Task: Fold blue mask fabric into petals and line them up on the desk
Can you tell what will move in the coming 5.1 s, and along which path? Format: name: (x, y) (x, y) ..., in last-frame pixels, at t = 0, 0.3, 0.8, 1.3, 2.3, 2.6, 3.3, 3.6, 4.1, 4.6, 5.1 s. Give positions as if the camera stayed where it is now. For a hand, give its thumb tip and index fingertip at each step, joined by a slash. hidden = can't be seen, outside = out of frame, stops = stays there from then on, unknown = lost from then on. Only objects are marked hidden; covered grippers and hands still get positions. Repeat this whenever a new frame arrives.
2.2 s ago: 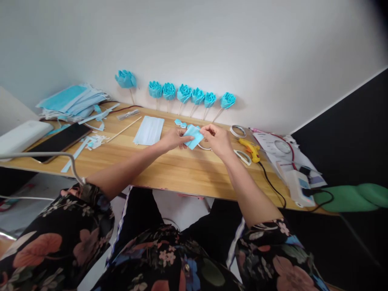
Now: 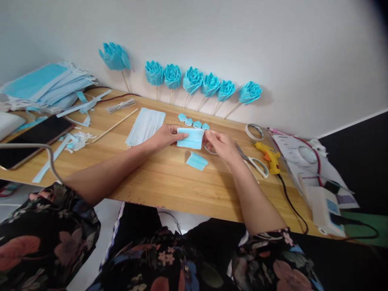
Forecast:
blue and white mask fabric piece: (190, 138) (191, 141) (194, 133) (189, 138) (197, 131) (195, 139) (195, 138) stops
left hand: (191, 136)/(181, 141) (190, 139)/(183, 143) (190, 131)/(187, 135) (193, 130)/(193, 141) (189, 130)/(192, 131) (192, 132)/(199, 129) (194, 132)/(198, 136) (193, 130)/(197, 133) (193, 132)/(196, 136) (192, 129)/(195, 134) (191, 129)/(192, 133)
right hand: (206, 131)/(201, 142) (197, 135)/(204, 145) (212, 127)/(210, 135) (191, 140)/(189, 138) (218, 123)/(219, 126) (202, 131)/(205, 133) (203, 130)/(204, 132) (202, 131)/(208, 122) (203, 131)/(203, 136) (203, 130)/(202, 136) (203, 130)/(205, 140)

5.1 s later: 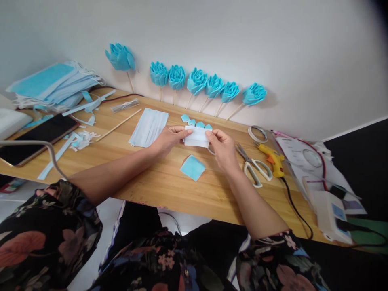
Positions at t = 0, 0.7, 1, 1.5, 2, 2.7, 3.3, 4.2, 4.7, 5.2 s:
blue and white mask fabric piece: (197, 137) (197, 146) (199, 143) (211, 132) (223, 129) (204, 136) (197, 152) (194, 142) (198, 144) (196, 139)
blue and white mask fabric piece: (193, 167) (193, 167) (193, 167) (195, 169) (195, 127) (195, 127) (196, 153) (193, 144) (197, 145) (196, 139)
left hand: (194, 130)/(195, 134) (197, 137)/(191, 145) (198, 145)/(194, 147) (194, 180)/(193, 174) (191, 125)/(184, 129) (195, 130)/(188, 132) (197, 141)/(199, 137) (199, 131)/(193, 137) (197, 131)/(195, 138) (196, 134)/(190, 136)
right hand: (206, 131)/(208, 141) (199, 135)/(199, 140) (204, 134)/(204, 139) (218, 124)/(218, 129) (233, 117)/(223, 126) (210, 132)/(211, 136) (197, 148)/(200, 150) (202, 137)/(201, 139) (203, 135)/(203, 137) (201, 137)/(202, 137)

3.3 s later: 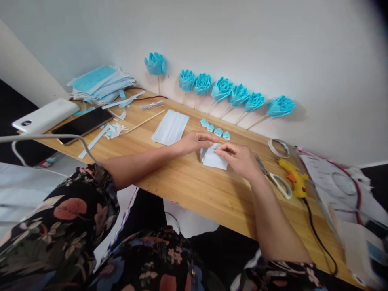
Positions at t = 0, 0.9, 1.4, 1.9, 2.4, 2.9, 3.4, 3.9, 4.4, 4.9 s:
blue and white mask fabric piece: (214, 157) (214, 146) (217, 148) (216, 144) (216, 139) (211, 145) (214, 140) (214, 139) (219, 143) (219, 144)
blue and white mask fabric piece: (212, 158) (212, 148) (216, 149) (216, 144) (216, 139) (211, 145) (214, 140) (214, 139) (220, 143) (219, 144)
left hand: (216, 145)/(218, 143) (220, 137)/(212, 141) (219, 136)/(214, 143) (217, 138)/(210, 139) (216, 135)/(209, 136) (217, 139)/(209, 140) (219, 143)/(214, 141) (219, 139)/(211, 141) (216, 132)/(213, 138) (213, 130)/(215, 129)
right hand: (215, 152)/(217, 155) (222, 142)/(221, 144) (223, 140)/(222, 143) (221, 142)/(222, 143) (225, 141)/(225, 145) (217, 146)/(219, 135) (219, 141)/(220, 147) (218, 143)/(216, 143) (224, 142)/(224, 141) (223, 145)/(222, 146)

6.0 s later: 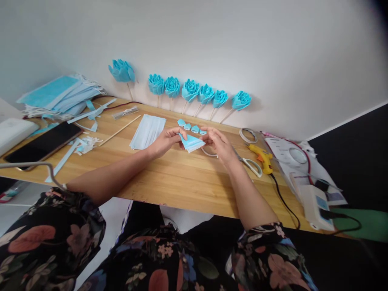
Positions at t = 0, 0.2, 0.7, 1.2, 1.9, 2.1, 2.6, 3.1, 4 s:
left hand: (187, 138)/(185, 140) (190, 143)/(189, 145) (193, 138)/(187, 144) (188, 130)/(186, 140) (194, 136)/(184, 150) (196, 142)/(187, 152) (192, 136)/(185, 145) (193, 140)/(190, 142) (187, 142)/(186, 145)
right hand: (208, 131)/(199, 130) (194, 141)/(194, 149) (190, 142)/(192, 148) (198, 137)/(195, 147) (190, 146)/(191, 150) (191, 146)/(195, 151) (190, 141)/(193, 136) (191, 138)/(190, 133) (194, 144)/(192, 142)

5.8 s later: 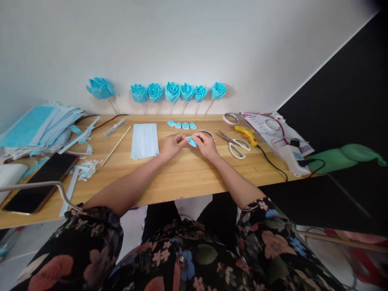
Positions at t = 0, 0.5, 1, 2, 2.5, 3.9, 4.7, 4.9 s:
blue and white mask fabric piece: (192, 141) (194, 139) (191, 141) (186, 138) (188, 140) (185, 136) (187, 139) (189, 140)
blue and white mask fabric piece: (192, 141) (194, 139) (191, 141) (186, 138) (188, 140) (185, 136) (187, 139) (189, 140)
left hand: (190, 138)/(186, 143) (185, 130)/(186, 137) (188, 138)/(184, 133) (187, 133)/(182, 141) (187, 136)/(184, 143) (185, 135)/(186, 130) (187, 136)/(186, 137) (189, 136)/(186, 140)
right hand: (192, 137)/(191, 140) (198, 132)/(197, 130) (197, 127)/(186, 135) (195, 127)/(189, 134) (189, 134)/(186, 135) (190, 136)/(185, 135) (188, 135)/(188, 135) (189, 135)/(189, 138)

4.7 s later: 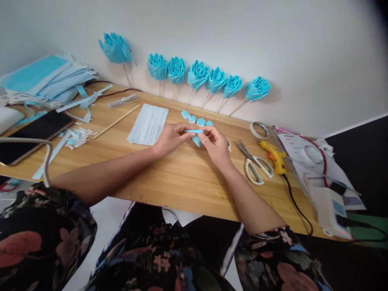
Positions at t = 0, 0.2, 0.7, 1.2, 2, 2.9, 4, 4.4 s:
blue and white mask fabric piece: (196, 137) (198, 139) (195, 134) (195, 136) (193, 138) (196, 132) (193, 128) (196, 127)
blue and white mask fabric piece: (196, 137) (198, 139) (195, 134) (195, 136) (193, 138) (196, 132) (193, 128) (196, 127)
left hand: (196, 134)/(195, 135) (199, 135)/(195, 138) (196, 128)/(186, 136) (199, 132)/(193, 135) (194, 124)/(195, 134) (194, 127)/(191, 130) (191, 129)/(191, 126) (187, 126)/(187, 125)
right hand: (198, 133)/(199, 133) (199, 133)/(198, 137) (197, 134)/(197, 138) (196, 137)/(197, 143) (199, 133)/(200, 145) (197, 133)/(200, 142) (202, 129)/(198, 136) (201, 131)/(203, 138)

